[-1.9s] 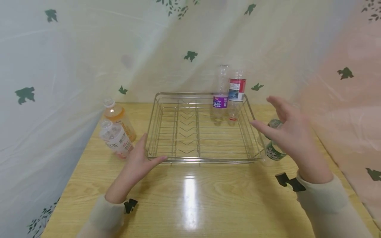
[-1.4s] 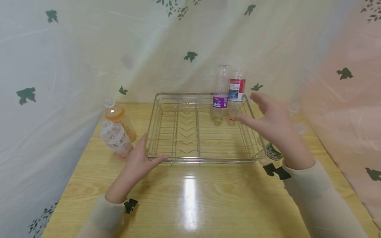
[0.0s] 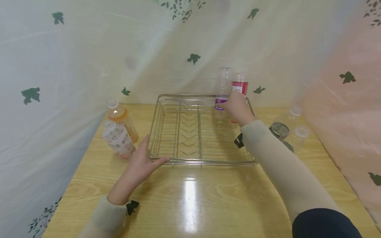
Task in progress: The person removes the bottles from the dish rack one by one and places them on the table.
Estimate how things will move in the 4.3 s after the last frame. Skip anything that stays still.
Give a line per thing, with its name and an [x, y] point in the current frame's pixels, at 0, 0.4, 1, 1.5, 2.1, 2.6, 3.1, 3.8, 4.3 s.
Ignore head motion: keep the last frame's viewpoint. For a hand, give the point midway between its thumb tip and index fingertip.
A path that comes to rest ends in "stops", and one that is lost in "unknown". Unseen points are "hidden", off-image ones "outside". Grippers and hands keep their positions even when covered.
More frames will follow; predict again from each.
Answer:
clear plastic bottle with purple label: [223, 97] [220, 96] [219, 95] [220, 92] [224, 92] [227, 106] [225, 128] [221, 154] [214, 170]
left hand: [162, 145] [161, 145] [160, 145] [161, 145] [161, 145] [160, 145] [164, 145] [171, 149] [186, 158]
right hand: [221, 104] [217, 102] [217, 102] [218, 97] [221, 102] [226, 115] [227, 136] [225, 158] [217, 171]

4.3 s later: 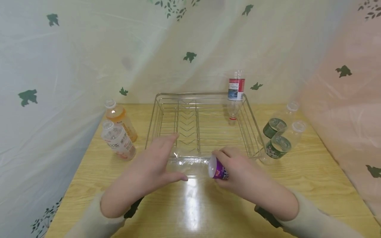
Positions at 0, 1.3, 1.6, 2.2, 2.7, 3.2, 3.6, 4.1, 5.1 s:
clear plastic bottle with purple label: [210, 167] [199, 170] [185, 165] [150, 164] [132, 160] [126, 160] [126, 161] [126, 159] [128, 156]
left hand: [183, 156] [179, 175] [169, 171] [151, 169] [137, 167] [132, 164] [131, 164] [120, 162] [108, 131]
right hand: [214, 167] [214, 159] [236, 146] [252, 145] stops

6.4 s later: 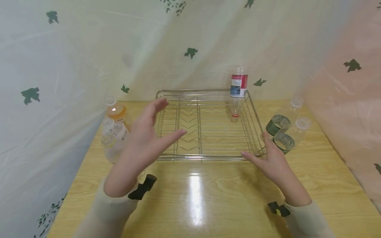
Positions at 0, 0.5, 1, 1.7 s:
left hand: [177, 115] [202, 99] [219, 82] [232, 90]

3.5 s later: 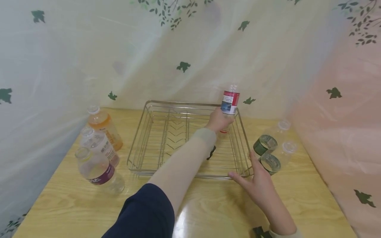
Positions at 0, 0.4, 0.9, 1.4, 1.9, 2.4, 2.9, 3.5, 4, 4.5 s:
clear water bottle with red and white label: [229, 108] [228, 105] [226, 100] [232, 106] [223, 120] [214, 136] [205, 148] [202, 156] [204, 166] [205, 171]
left hand: [231, 116] [226, 114] [223, 110] [226, 115] [215, 130] [202, 143] [191, 151] [185, 156] [191, 163] [194, 169]
right hand: [243, 161] [242, 161] [242, 160] [242, 160] [242, 160] [241, 161] [242, 160] [231, 164] [213, 170] [213, 173]

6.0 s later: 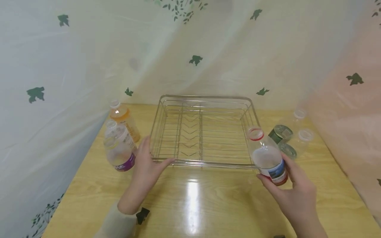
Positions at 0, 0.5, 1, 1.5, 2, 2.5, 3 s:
clear water bottle with red and white label: [271, 164] [286, 173] [283, 178] [278, 179] stops
right hand: [267, 163] [278, 173] [277, 179] [273, 178] [277, 176] [292, 169] [306, 160]

